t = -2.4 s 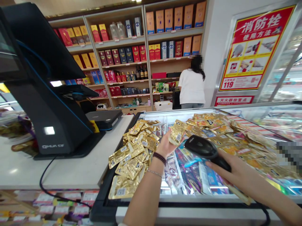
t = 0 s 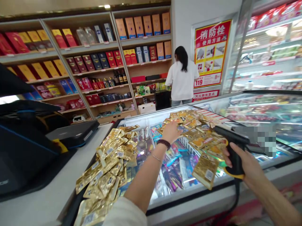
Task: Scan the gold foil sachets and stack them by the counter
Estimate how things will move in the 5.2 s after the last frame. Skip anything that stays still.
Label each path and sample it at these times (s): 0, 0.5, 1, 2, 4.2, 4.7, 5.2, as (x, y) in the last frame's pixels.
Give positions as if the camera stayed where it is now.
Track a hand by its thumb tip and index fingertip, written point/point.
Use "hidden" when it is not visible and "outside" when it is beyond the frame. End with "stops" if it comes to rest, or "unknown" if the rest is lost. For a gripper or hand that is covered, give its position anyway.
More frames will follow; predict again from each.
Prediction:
black handheld barcode scanner: (233, 146) (242, 149) (243, 148) (175, 147) hidden (244, 148) (246, 146)
gold foil sachet with barcode: (205, 171) (206, 169) (206, 170) (194, 182) hidden (206, 171) (206, 168)
gold foil sachet: hidden (190, 119) (188, 121) (157, 138) (111, 140) hidden hidden
left hand: (183, 131)/(181, 125) (198, 127)/(196, 125) (188, 124)/(188, 123) (157, 143)/(154, 140) (108, 142)/(104, 136) (174, 126)/(172, 121) (196, 136)/(190, 129)
right hand: (226, 144)/(226, 147) (238, 145)/(234, 145) (241, 145)/(235, 146) (172, 157)/(179, 161) unknown

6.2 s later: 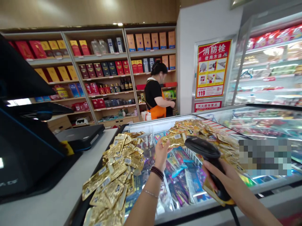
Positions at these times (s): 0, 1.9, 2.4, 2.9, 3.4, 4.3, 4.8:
black handheld barcode scanner: (208, 156) hidden hidden (238, 159) (246, 161) (246, 162) (221, 162)
gold foil sachet with barcode: (212, 190) hidden hidden (217, 184) (219, 181) (219, 181) hidden
gold foil sachet: (174, 140) (136, 140) (133, 139) hidden hidden hidden hidden
gold foil sachet: hidden hidden hidden hidden (187, 128) (193, 134) (178, 138)
left hand: (171, 140)/(169, 137) (129, 142)/(129, 137) (114, 162)/(112, 153) (152, 143)/(153, 137) (187, 137)/(184, 128) (187, 131)/(187, 130) (167, 142)/(171, 141)

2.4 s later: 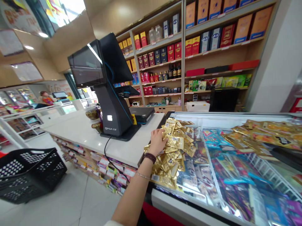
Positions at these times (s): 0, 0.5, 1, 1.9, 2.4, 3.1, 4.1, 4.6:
black handheld barcode scanner: hidden outside outside outside outside (291, 177) outside outside
gold foil sachet: hidden hidden (275, 132) (297, 144) (258, 140) (242, 134) (233, 131) (193, 128)
left hand: (167, 139)/(165, 131) (212, 135)/(214, 129) (271, 145)/(266, 131) (280, 135)/(278, 135) (233, 139)/(241, 140) (224, 134)/(227, 135) (222, 131)/(222, 130) (189, 123)/(188, 118)

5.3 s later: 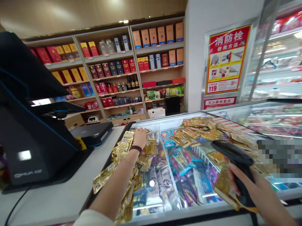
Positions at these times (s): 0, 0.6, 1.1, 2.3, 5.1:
black handheld barcode scanner: (237, 161) (277, 169) (277, 168) (213, 154) (254, 167)
gold foil sachet with barcode: (226, 188) (232, 183) (233, 183) (222, 195) (230, 185)
gold foil sachet: hidden hidden (214, 134) (181, 145) hidden
left hand: (148, 136)/(147, 131) (202, 136)/(196, 128) (211, 140)/(208, 134) (179, 146)/(179, 141) (192, 135)/(187, 130)
right hand: (228, 164)/(230, 173) (271, 164)/(263, 166) (274, 164)/(262, 163) (207, 160)/(213, 172) (246, 162)/(247, 177)

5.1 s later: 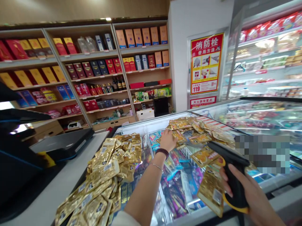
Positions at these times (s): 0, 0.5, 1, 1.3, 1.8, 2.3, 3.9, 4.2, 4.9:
black handheld barcode scanner: (232, 168) (248, 166) (248, 168) (242, 169) (197, 166) (177, 173) hidden hidden (221, 167)
gold foil sachet: hidden (180, 134) (181, 138) (180, 140) (166, 139) (164, 139) (130, 148) (131, 149) (133, 151)
left hand: (177, 138)/(172, 132) (187, 141)/(186, 138) (183, 138)/(185, 138) (171, 140)/(175, 138) (153, 141)/(164, 138) (149, 143)/(161, 138) (134, 150)/(131, 148) (137, 146)/(137, 143) (172, 138)/(169, 137)
right hand: (225, 164)/(227, 179) (243, 162)/(237, 163) (244, 163)/(238, 164) (237, 161)/(233, 165) (193, 176)/(199, 189) (173, 184)/(181, 193) unknown

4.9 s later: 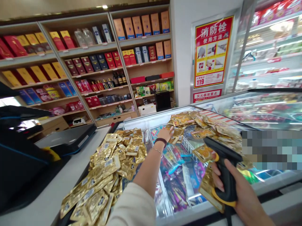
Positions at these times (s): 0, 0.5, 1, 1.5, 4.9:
black handheld barcode scanner: (225, 163) (224, 164) (223, 165) (199, 164) (246, 164)
gold foil sachet with barcode: (210, 188) (212, 188) (211, 191) (203, 200) (215, 186)
gold foil sachet: (175, 132) (178, 133) (180, 136) (175, 135) (132, 152)
left hand: (173, 133)/(171, 132) (175, 133)/(175, 133) (172, 137)/(175, 137) (165, 137)/(168, 137) unknown
right hand: (222, 160)/(216, 163) (221, 158)/(214, 160) (219, 160)/(216, 165) (191, 171)/(200, 182) (241, 162)/(235, 162)

